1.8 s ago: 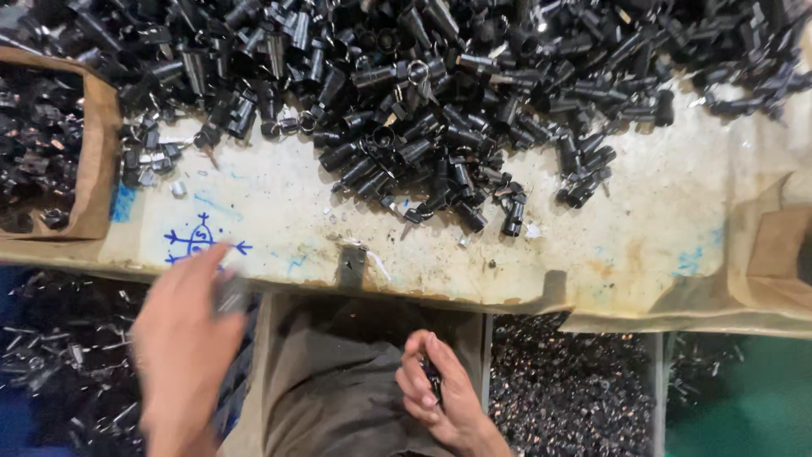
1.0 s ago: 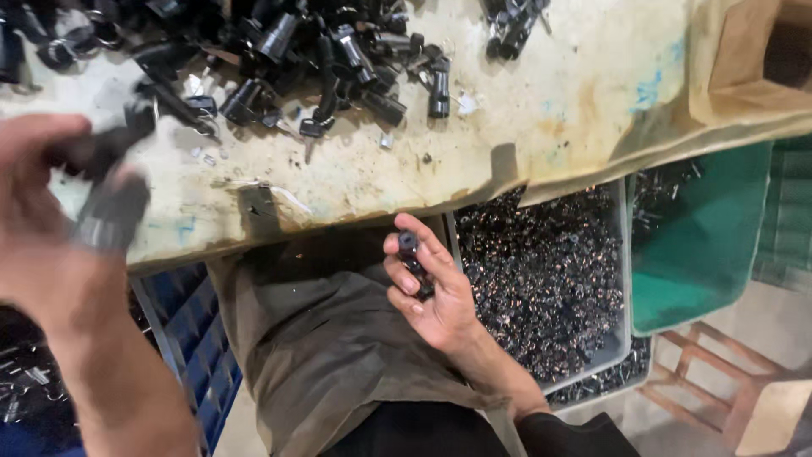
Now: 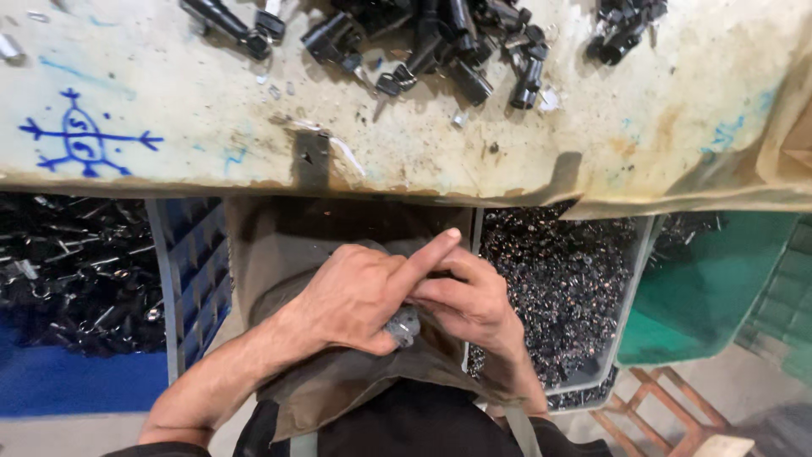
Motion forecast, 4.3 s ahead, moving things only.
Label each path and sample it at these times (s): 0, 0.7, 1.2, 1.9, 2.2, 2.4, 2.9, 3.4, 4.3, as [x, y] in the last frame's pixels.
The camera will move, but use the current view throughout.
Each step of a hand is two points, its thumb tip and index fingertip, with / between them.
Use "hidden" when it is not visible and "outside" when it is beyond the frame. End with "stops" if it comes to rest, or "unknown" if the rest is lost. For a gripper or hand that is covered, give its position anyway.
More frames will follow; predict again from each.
black lock cylinder with keys: [218, 16] [219, 11] [323, 248] hidden hidden hidden hidden hidden hidden
black lock cylinder with keys: [330, 36] [330, 36] [330, 36] [330, 36] [330, 36] [330, 36] [270, 171] hidden hidden
handful of small black switch inserts: [439, 274] [419, 264] [443, 256] [448, 265] [450, 268] [412, 262] [449, 253] [447, 261] [445, 277]
left hand: [387, 331]/[441, 229] [188, 70]/outside [367, 255]/[358, 230] [381, 329]/[436, 229] [229, 301]/[178, 228] [251, 168]/[205, 108] [341, 206]/[319, 159] [395, 320]/[430, 228] outside
right hand: [413, 302]/[415, 286] [431, 253]/[413, 256] [457, 257]/[448, 233] [400, 301]/[401, 288] [440, 259]/[447, 230] [433, 244]/[395, 243] [470, 254]/[457, 235] [404, 297]/[411, 282] [468, 268]/[442, 267]

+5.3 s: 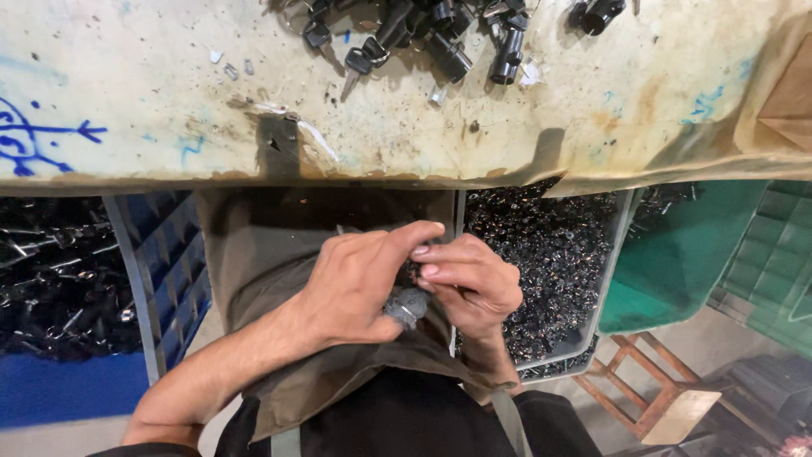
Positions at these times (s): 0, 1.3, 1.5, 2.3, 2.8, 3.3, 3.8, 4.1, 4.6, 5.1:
black lock cylinder with keys: [406, 273] hidden hidden [400, 307] [391, 291] [388, 291] hidden hidden hidden hidden
bunch of black lock cylinders with keys: [475, 57] [475, 57] [475, 57] [475, 57] [475, 57] [475, 57] [475, 57] [475, 57] [486, 25] [397, 67]
handful of small black switch inserts: hidden hidden hidden [567, 272] [440, 261] [432, 261] [423, 262] [416, 262] [454, 264] [448, 252]
left hand: [404, 304]/[430, 223] [489, 404]/[465, 371] [485, 403]/[487, 388] [380, 332]/[426, 274] [411, 285]/[413, 261] [379, 317]/[424, 223] [346, 333]/[405, 229] [221, 289]/[152, 199] [495, 92]/[535, 25] [412, 114]/[438, 82]
right hand: [414, 278]/[430, 269] [477, 245]/[500, 238] [477, 243]/[498, 236] [596, 255]/[583, 242] [465, 241]/[439, 220] [396, 295]/[406, 284] [389, 296]/[383, 288] [417, 257]/[403, 220] [475, 258]/[455, 226] [466, 233]/[442, 217]

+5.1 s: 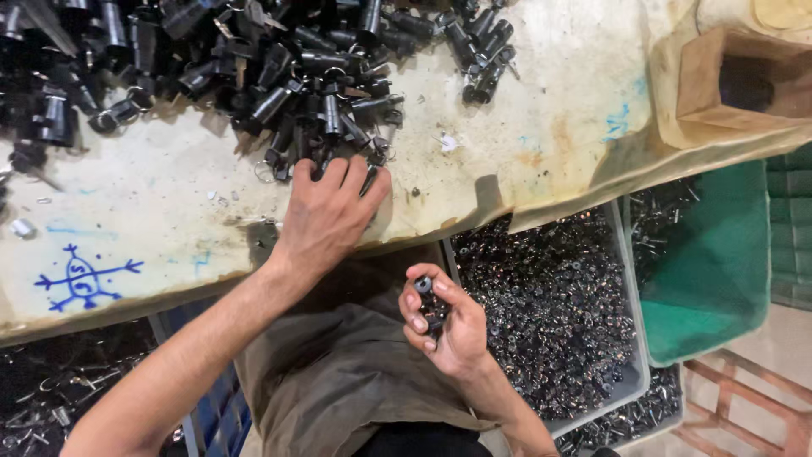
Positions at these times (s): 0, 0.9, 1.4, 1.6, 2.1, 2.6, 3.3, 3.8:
bunch of black lock cylinders with keys: [345, 171] [172, 160] hidden hidden hidden hidden hidden hidden
black lock cylinder with keys: hidden [282, 170] [282, 170] [282, 170] [240, 247] [357, 325] hidden hidden
handful of small black switch inserts: [430, 305] [417, 292] [394, 293] [398, 299] [423, 307] [378, 323] [399, 301] [412, 286]
left hand: [366, 201]/[378, 173] [118, 123]/[107, 91] unknown
right hand: [441, 283]/[417, 275] [429, 272]/[402, 261] [407, 270]/[381, 265] [411, 276]/[388, 270] [437, 289]/[425, 279] [387, 331]/[391, 320] [388, 350]/[383, 342] [412, 286]/[395, 270]

